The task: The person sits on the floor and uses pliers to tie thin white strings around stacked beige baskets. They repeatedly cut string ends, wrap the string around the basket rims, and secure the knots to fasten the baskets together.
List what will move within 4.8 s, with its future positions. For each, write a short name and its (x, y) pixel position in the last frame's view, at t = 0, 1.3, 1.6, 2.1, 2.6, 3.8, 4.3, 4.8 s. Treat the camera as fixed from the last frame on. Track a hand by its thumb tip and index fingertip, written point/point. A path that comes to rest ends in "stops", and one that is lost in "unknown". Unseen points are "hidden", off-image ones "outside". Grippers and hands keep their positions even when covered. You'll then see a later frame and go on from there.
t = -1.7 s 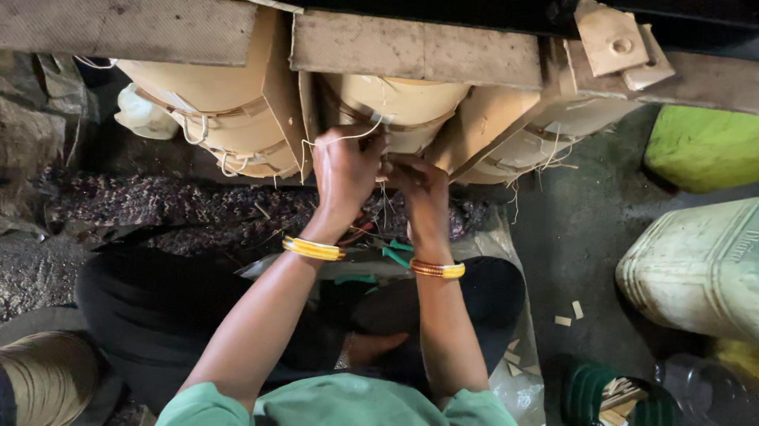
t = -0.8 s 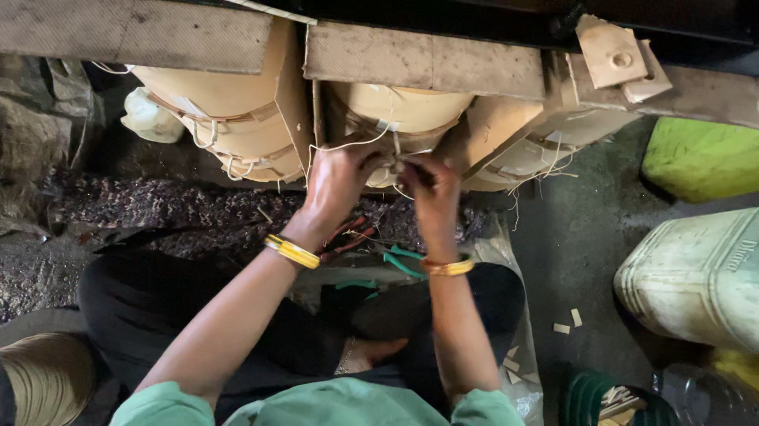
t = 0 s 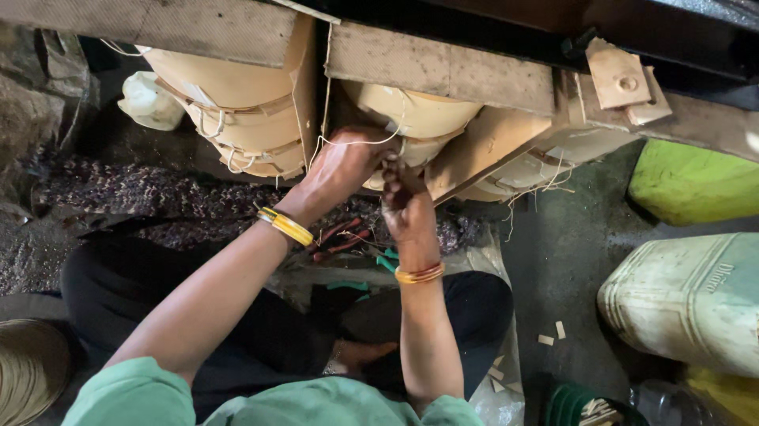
thin metal scraper blade: hidden hidden (387, 195) (378, 211) (390, 193) (387, 212) (387, 211) hidden
left hand: (383, 155)/(391, 147) (378, 157)/(386, 146) (377, 160)/(384, 143) (379, 159)/(387, 142) (378, 160)/(384, 144) (386, 165)/(384, 149) (381, 165)/(385, 145) (400, 162)/(396, 150)
right hand: (401, 165)/(393, 163) (406, 171)/(406, 167) (404, 163)/(401, 165) (401, 156)/(393, 168) (400, 164)/(402, 157) (403, 174)/(404, 172) (395, 180)/(397, 173) (393, 269)/(405, 246)

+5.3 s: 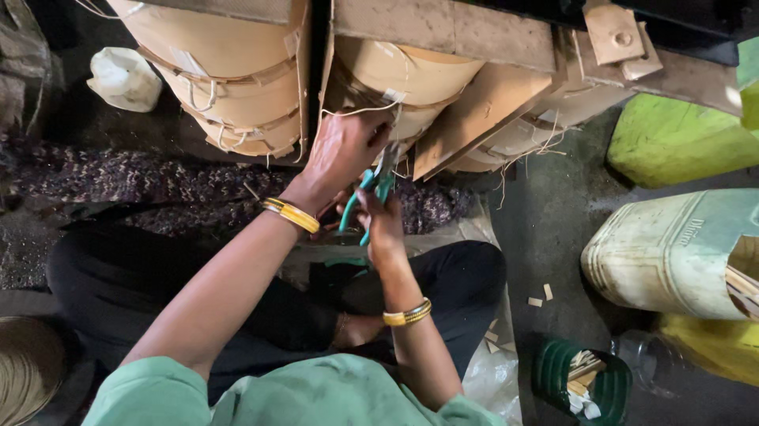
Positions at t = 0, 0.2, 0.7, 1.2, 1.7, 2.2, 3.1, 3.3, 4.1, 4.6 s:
green-handled pliers: (374, 187) (377, 178) (384, 178) (392, 220) (385, 225) (379, 229) (377, 250) (377, 251) (420, 235) (440, 228)
thin white sleeve tube: outside outside outside outside outside outside (362, 235) (358, 236) (318, 254) (322, 275)
left hand: (389, 132)/(388, 122) (388, 131)/(386, 123) (383, 132)/(385, 119) (373, 143)/(374, 119) (415, 177)/(416, 152) outside (358, 243)/(378, 220) (356, 245)/(378, 224) (312, 239)/(319, 226) (310, 257)/(308, 253)
right hand: (363, 195)/(363, 184) (366, 181)/(373, 177) (368, 179)/(365, 182) (382, 216)/(380, 220) (375, 228)/(380, 213) (378, 235)/(389, 226) (367, 263)/(365, 236) (365, 263)/(363, 234) (412, 229)/(408, 212) (384, 232)/(388, 217)

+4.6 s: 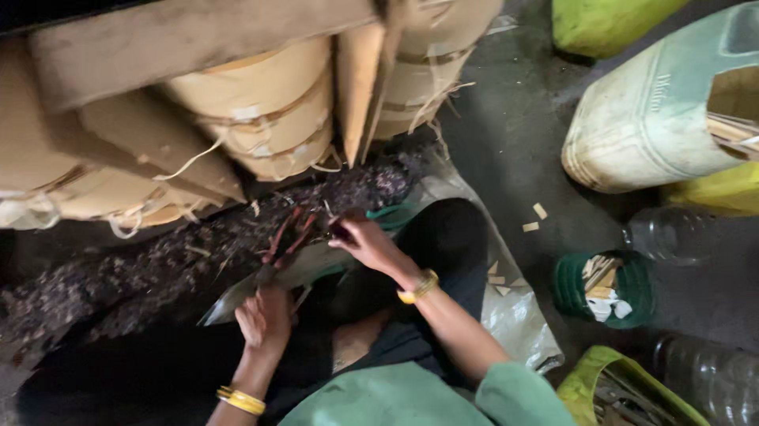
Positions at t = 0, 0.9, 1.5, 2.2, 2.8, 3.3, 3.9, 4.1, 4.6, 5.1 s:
left hand: (277, 290)/(276, 285) (410, 148)/(412, 146) (406, 169)/(418, 173) (404, 190)/(416, 195) (391, 146)/(405, 153) (384, 218)/(378, 196) (422, 149)/(427, 145) (423, 154)/(430, 157) (419, 164)/(426, 168) (422, 167)/(429, 169)
right hand: (332, 240)/(330, 224) (457, 156)/(458, 153) (433, 133)/(417, 118) (434, 177)/(417, 167) (461, 200)/(459, 195) (458, 166)/(460, 158) (437, 166)/(456, 165) (437, 126)/(438, 122) (441, 135)/(442, 133) (447, 153)/(445, 143)

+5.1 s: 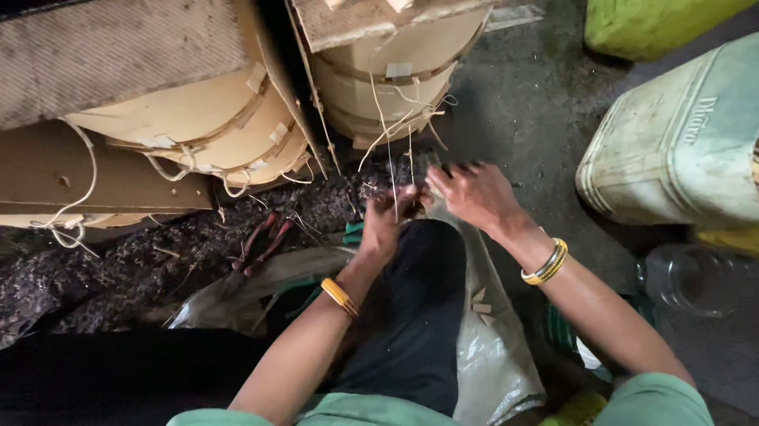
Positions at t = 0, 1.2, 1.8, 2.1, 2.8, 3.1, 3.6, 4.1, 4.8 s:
thin white sleeve tube: hidden hidden hidden (309, 243) (422, 208) (402, 230) (394, 235) (395, 234) (399, 220)
left hand: (408, 189)/(417, 191) (380, 294)/(384, 294) (173, 289)/(167, 268) (251, 250)/(255, 239) (378, 138)/(382, 133) (379, 135)/(386, 136) (375, 137)/(383, 134) (377, 134)/(385, 133) (383, 138)/(384, 137)
right hand: (433, 179)/(433, 166) (467, 229)/(468, 221) (262, 313)/(267, 307) (316, 255)/(317, 249) (421, 200)/(421, 189) (408, 219)/(404, 212) (395, 229)/(391, 222) (395, 228)/(391, 220) (399, 202)/(391, 200)

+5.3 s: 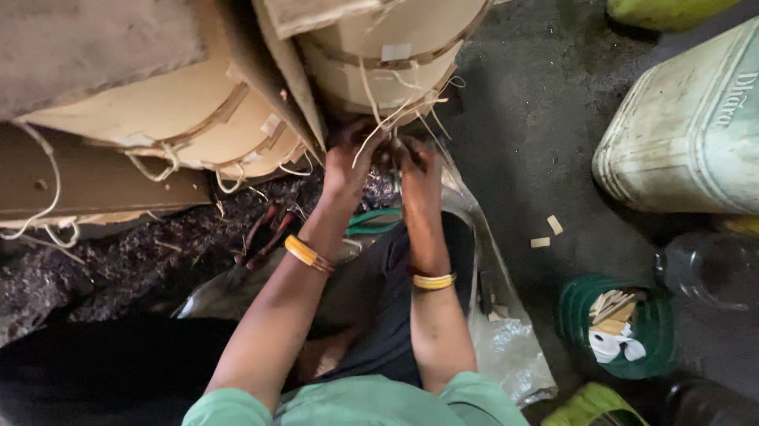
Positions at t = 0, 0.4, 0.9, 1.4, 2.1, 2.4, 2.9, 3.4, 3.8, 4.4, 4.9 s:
thin white sleeve tube: (396, 160) (401, 147) (419, 155) (419, 169) (413, 173) (450, 162) (458, 175) (431, 234) (431, 231) (426, 228) (418, 186)
left hand: (381, 131)/(383, 127) (392, 134)/(384, 123) (394, 131)/(384, 123) (394, 130)/(384, 119) (384, 139)/(384, 117) (417, 131)/(421, 120) (411, 117)/(417, 122) (405, 118)/(414, 124) (406, 116)/(414, 124) (408, 115)/(417, 122) (404, 118)/(397, 108)
right hand: (396, 145)/(390, 140) (405, 143)/(394, 145) (397, 162)/(395, 159) (399, 171)/(396, 183) (394, 179)/(404, 182) (445, 159)/(452, 149) (473, 166)/(464, 175) (425, 218)/(422, 209) (425, 216)/(421, 206) (422, 208)/(419, 199) (421, 166)/(419, 154)

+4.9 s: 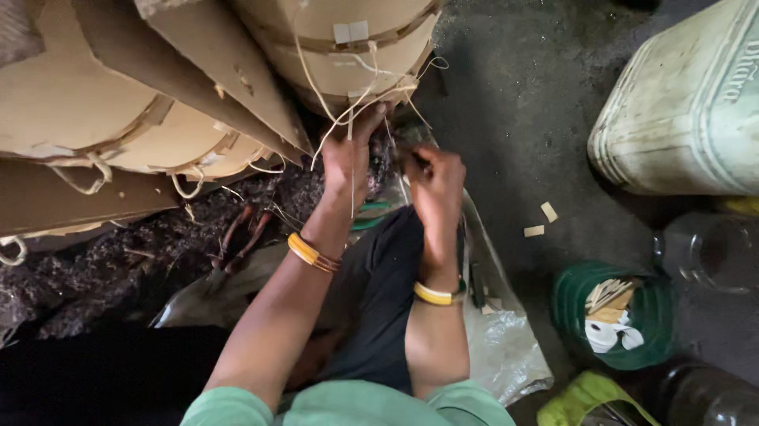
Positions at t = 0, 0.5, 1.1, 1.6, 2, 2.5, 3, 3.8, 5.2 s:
thin white sleeve tube: (402, 180) (392, 121) (386, 117) (390, 131) (388, 113) (391, 115) (402, 118) (402, 119) (413, 111)
left hand: (380, 108)/(375, 96) (381, 114)/(380, 106) (375, 111)/(379, 108) (384, 110)/(376, 101) (392, 131)/(405, 134) (394, 128)/(403, 127) (360, 155)/(355, 136) (385, 137)/(389, 132) (403, 120)/(408, 111)
right hand: (403, 158)/(401, 146) (391, 130)/(389, 128) (390, 133)/(390, 124) (395, 155)/(394, 155) (401, 155)/(402, 156) (406, 157)/(403, 149) (411, 144)/(405, 136) (399, 144)/(394, 136) (420, 124)/(405, 127)

